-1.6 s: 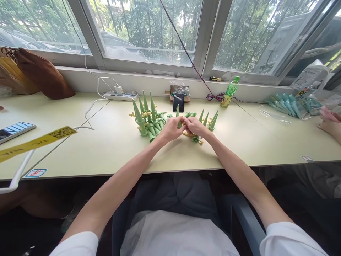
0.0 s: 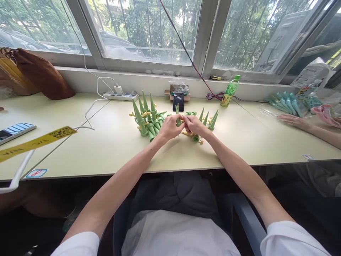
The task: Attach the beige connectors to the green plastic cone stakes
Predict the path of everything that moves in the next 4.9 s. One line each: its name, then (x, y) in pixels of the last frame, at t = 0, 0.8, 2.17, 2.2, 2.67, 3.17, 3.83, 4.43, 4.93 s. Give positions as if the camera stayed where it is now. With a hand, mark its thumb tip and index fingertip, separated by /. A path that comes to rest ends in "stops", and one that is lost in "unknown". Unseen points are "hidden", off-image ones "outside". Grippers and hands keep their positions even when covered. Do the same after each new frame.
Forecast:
green plastic cone stake: (179, 122) (180, 123) (177, 120) (177, 120) (176, 120) (176, 117) (179, 115) (181, 111) (182, 113)
left hand: (185, 123)/(184, 121) (188, 124)/(187, 119) (184, 116)/(185, 117) (184, 116)/(185, 117) (182, 115)/(185, 117) (180, 114)/(182, 119) (184, 116)/(186, 114) (178, 112)/(181, 114) (182, 116)/(183, 113)

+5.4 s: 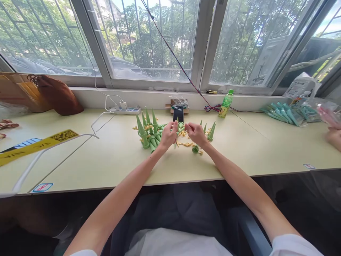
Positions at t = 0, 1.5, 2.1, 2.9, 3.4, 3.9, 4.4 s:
green plastic cone stake: (176, 127) (178, 127) (183, 131) (182, 125) (180, 126) stops
left hand: (179, 122)/(180, 126) (176, 121)/(179, 130) (184, 127)/(184, 125) (185, 132)/(184, 122) (182, 127)/(182, 132) (181, 126)/(180, 135) (182, 133)/(183, 125)
right hand: (184, 124)/(187, 132) (183, 126)/(188, 134) (185, 125)/(189, 134) (185, 125)/(190, 133) (181, 128)/(187, 136) (179, 132)/(185, 138) (181, 128)/(186, 137)

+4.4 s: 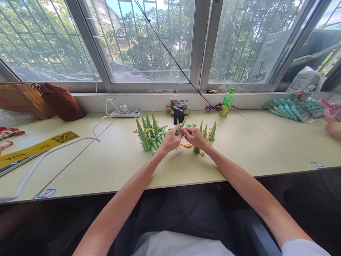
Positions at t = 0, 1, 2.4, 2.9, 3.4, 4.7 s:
green plastic cone stake: (180, 129) (179, 135) (180, 133) (181, 130) (185, 138) (186, 134)
left hand: (183, 134)/(183, 126) (183, 138)/(182, 136) (186, 138)/(182, 136) (188, 134)/(186, 133) (192, 137)/(193, 135) (191, 135)/(190, 137)
right hand: (181, 129)/(187, 138) (179, 132)/(185, 140) (180, 130)/(184, 134) (184, 123)/(186, 130) (183, 126)/(184, 124) (185, 130)/(183, 127)

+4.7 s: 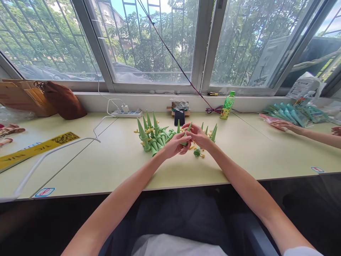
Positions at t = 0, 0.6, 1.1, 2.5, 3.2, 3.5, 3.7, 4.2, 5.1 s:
left hand: (191, 137)/(191, 139) (191, 138)/(192, 137) (192, 139)/(195, 135) (186, 133)/(182, 136) (184, 138)/(184, 138) (183, 131)/(181, 132) (181, 129)/(180, 132) stops
right hand: (186, 132)/(184, 129) (185, 132)/(186, 131) (187, 127)/(185, 132) (186, 127)/(186, 131) (184, 131)/(184, 133) (188, 131)/(186, 132) (190, 135)/(187, 134) (191, 140)/(186, 137) (190, 138)/(187, 137)

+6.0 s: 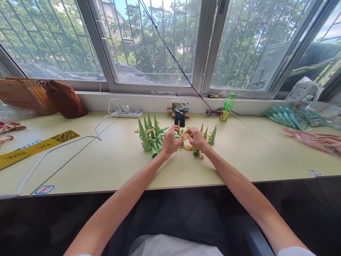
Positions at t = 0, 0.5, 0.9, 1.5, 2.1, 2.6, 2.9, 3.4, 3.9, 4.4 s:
green plastic cone stake: (182, 139) (182, 139) (182, 139) (178, 132) stops
left hand: (184, 134)/(181, 129) (183, 135)/(183, 135) (183, 137)/(183, 138) (179, 133)/(179, 134) stops

